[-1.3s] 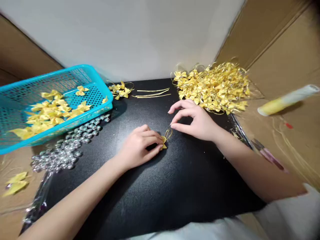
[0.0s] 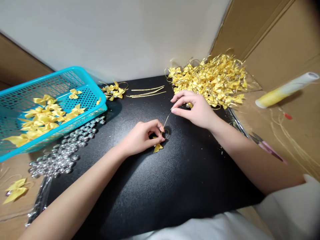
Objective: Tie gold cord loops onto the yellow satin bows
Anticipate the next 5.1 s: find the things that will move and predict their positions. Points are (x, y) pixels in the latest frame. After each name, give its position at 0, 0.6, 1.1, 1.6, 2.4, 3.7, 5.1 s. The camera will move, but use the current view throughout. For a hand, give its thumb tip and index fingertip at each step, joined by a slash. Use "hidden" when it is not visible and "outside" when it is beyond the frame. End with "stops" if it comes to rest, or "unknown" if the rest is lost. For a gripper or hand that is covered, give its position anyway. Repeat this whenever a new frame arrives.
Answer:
yellow satin bow: (158, 146) (157, 145) (155, 142) (155, 143) (156, 141) (161, 145) (162, 151)
thin gold cord: (166, 123) (175, 139) (161, 138) (161, 138) (161, 137) (165, 129) (166, 148)
left hand: (165, 139)/(163, 135) (163, 139)/(162, 131) (157, 134)/(158, 129) (160, 138)/(160, 133) (157, 135)/(158, 132) (160, 139)/(156, 138) (162, 141)/(157, 148)
right hand: (172, 110)/(173, 112) (181, 132)/(178, 127) (165, 137)/(166, 140) (163, 136)/(164, 139) (166, 133)/(166, 137) (169, 123)/(170, 127) (174, 156)/(175, 164)

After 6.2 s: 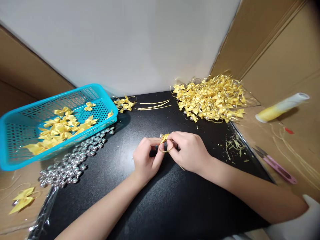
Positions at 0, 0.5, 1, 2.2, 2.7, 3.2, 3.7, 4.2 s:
yellow satin bow: (165, 138) (165, 140) (164, 139) (169, 146) (173, 150) stops
thin gold cord: (167, 151) (173, 157) (173, 158) (179, 164) (180, 166) stops
pink thread snips: (275, 165) (275, 165) (275, 165) (275, 163) (219, 160) (189, 160) stops
left hand: (163, 145)/(163, 146) (164, 144)/(163, 149) (162, 143)/(161, 150) (169, 149)/(168, 146) (175, 153)/(177, 149) (176, 155)/(180, 149) (176, 156)/(180, 149) (178, 157)/(182, 150)
right hand: (170, 140)/(171, 147) (170, 141)/(173, 150) (172, 144)/(170, 144) (265, 161)/(267, 165) (221, 162)/(217, 158) (190, 162)/(188, 162) (189, 162)/(188, 161) (189, 159)/(189, 161)

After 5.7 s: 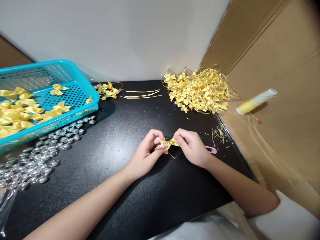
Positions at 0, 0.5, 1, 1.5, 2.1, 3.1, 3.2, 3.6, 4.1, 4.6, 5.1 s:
pink thread snips: (208, 149) (208, 149) (208, 149) (199, 147) (202, 138) (182, 152) (182, 152) (181, 152) (182, 152) (183, 152) (209, 149)
left hand: (167, 145)/(163, 143) (167, 147)/(164, 158) (166, 145)/(164, 154) (165, 147)/(165, 144) (165, 150)/(164, 150) (167, 151)/(166, 154) (167, 152)/(166, 154) (165, 152)/(165, 156) (167, 153)/(166, 154) stops
right hand: (173, 136)/(178, 145) (174, 140)/(176, 149) (175, 138)/(176, 148) (196, 145)/(201, 137) (207, 145)/(200, 137) (182, 155)/(182, 156) (183, 155)/(182, 156) (183, 155)/(182, 156) (183, 155)/(182, 156) (184, 154)/(183, 157) (193, 146)/(199, 155)

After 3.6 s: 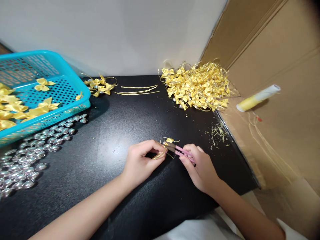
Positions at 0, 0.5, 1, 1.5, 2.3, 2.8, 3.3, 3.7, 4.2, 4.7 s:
yellow satin bow: (166, 145) (166, 145) (167, 145) (168, 146) (170, 146) (170, 146) (170, 146) (169, 145) (169, 145) (174, 143)
pink thread snips: (180, 151) (181, 151) (182, 152) (210, 149) (190, 156) (188, 158) (185, 158) (183, 156) (188, 153) (201, 132)
left hand: (164, 152)/(164, 156) (165, 153)/(165, 154) (165, 153)/(165, 154) (167, 151)/(164, 152) (171, 153)/(166, 150) (170, 153)/(165, 149) (170, 152)/(166, 149) (169, 151)/(165, 147) (169, 151)/(165, 148) (171, 153)/(166, 145)
right hand: (182, 155)/(181, 155) (182, 155)/(181, 155) (183, 153)/(182, 157) (192, 145)/(199, 155) (187, 157)/(194, 164) (184, 157)/(194, 166) (182, 158)/(189, 164) (181, 158)/(187, 161) (187, 153)/(194, 163) (179, 136)/(197, 140)

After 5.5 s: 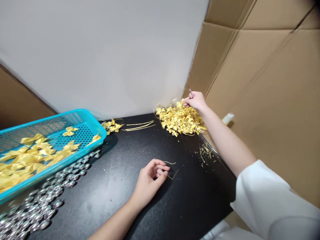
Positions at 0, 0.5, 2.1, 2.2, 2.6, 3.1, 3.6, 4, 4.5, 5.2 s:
thin gold cord: (169, 177) (170, 176) (170, 176) (169, 176) (170, 176) (162, 169) (162, 169) (163, 169) (164, 172) (162, 169)
pink thread snips: (191, 94) (209, 113) (226, 150) stops
left hand: (169, 172)/(164, 168) (170, 172)/(165, 168) (169, 172)/(164, 170) (169, 172)/(164, 170) (168, 173)/(165, 171) (157, 164)/(156, 166) (157, 165)/(157, 167) (161, 166)/(158, 164) (160, 165)/(160, 168) (159, 164)/(159, 168)
right hand: (183, 104)/(191, 99) (205, 117)/(207, 118) (201, 112)/(202, 110) unknown

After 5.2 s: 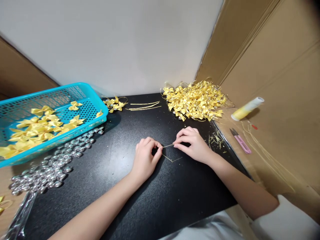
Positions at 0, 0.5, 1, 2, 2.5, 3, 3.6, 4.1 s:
thin gold cord: (164, 153) (164, 154) (164, 152) (168, 155) stops
left hand: (161, 147)/(161, 151) (161, 147)/(161, 151) (161, 147)/(160, 151) (169, 146)/(170, 148) (172, 152)/(172, 154) (170, 151)/(169, 155) stops
right hand: (174, 145)/(173, 146) (172, 150)/(171, 146) (177, 142)/(178, 144) (172, 149)/(173, 153) stops

